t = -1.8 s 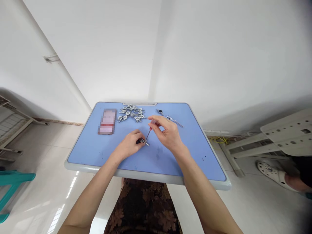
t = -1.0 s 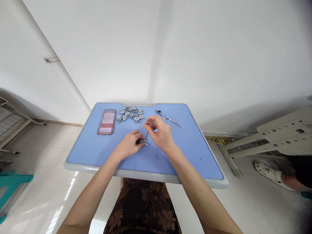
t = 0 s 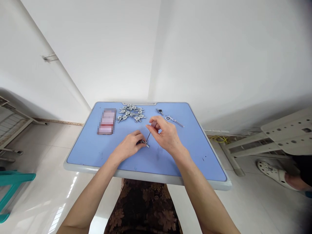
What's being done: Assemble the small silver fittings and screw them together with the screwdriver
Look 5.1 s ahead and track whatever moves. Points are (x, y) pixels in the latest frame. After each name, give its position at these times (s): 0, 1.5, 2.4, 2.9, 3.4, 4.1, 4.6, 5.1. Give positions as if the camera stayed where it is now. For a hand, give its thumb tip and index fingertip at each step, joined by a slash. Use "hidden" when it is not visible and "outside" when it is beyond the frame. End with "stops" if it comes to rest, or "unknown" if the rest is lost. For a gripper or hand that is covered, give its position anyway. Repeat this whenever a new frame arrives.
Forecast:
right hand: (148, 125)/(149, 124) (149, 129)/(150, 127) (147, 126)/(149, 123) (147, 128)/(147, 124) (147, 125)/(146, 117) (149, 122)/(150, 118) (151, 123)/(153, 119) (153, 121)/(155, 118)

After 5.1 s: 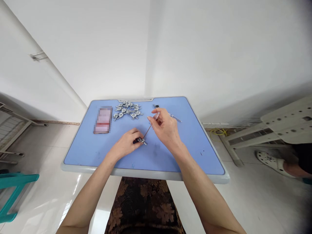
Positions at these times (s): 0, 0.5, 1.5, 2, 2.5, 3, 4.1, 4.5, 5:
small screwdriver with clear red handle: (151, 125) (159, 123) (160, 124) (157, 125) (156, 125) (155, 125) (154, 126) (154, 125) (157, 124)
right hand: (149, 117)/(151, 114) (159, 114)/(162, 112) (160, 116)/(163, 113) (158, 118)/(160, 113) (156, 119)/(158, 114) (155, 121)/(156, 114) (156, 126)/(150, 117) (156, 126)/(150, 115) (158, 122)/(157, 111)

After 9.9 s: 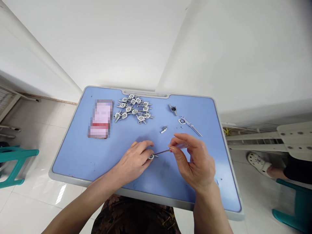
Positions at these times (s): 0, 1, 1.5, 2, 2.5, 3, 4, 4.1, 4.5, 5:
right hand: (172, 146)/(174, 134) (172, 145)/(172, 134) (173, 145)/(173, 135) (166, 149)/(167, 137) (172, 146)/(169, 130) (172, 149)/(166, 134) (171, 147)/(165, 136) (172, 148)/(165, 138) (165, 144)/(163, 141) (171, 147)/(164, 137)

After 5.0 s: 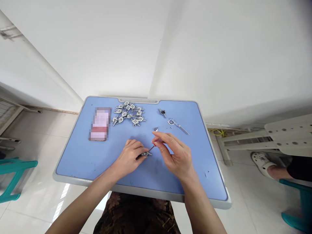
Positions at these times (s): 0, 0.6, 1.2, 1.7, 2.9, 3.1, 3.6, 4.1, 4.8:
small screwdriver with clear red handle: (155, 145) (157, 144) (156, 144) (155, 143) (150, 141) (152, 138) (155, 138) (148, 147) (147, 147)
right hand: (159, 142)/(152, 133) (156, 137)/(157, 138) (156, 138)/(155, 134) (154, 134)/(152, 131) (146, 135)/(147, 128) (148, 132)/(153, 124) (153, 132)/(159, 125) (144, 147)/(142, 139) (144, 147)/(141, 141)

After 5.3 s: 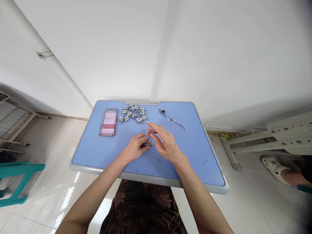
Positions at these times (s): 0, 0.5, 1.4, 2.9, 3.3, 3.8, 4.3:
small screwdriver with clear red handle: (149, 136) (152, 136) (157, 135) (161, 132) stops
right hand: (152, 135)/(146, 123) (154, 134)/(150, 121) (159, 132)/(155, 121) (163, 125)/(164, 121) (162, 125)/(164, 122) (163, 123)/(166, 120) (163, 124)/(164, 119)

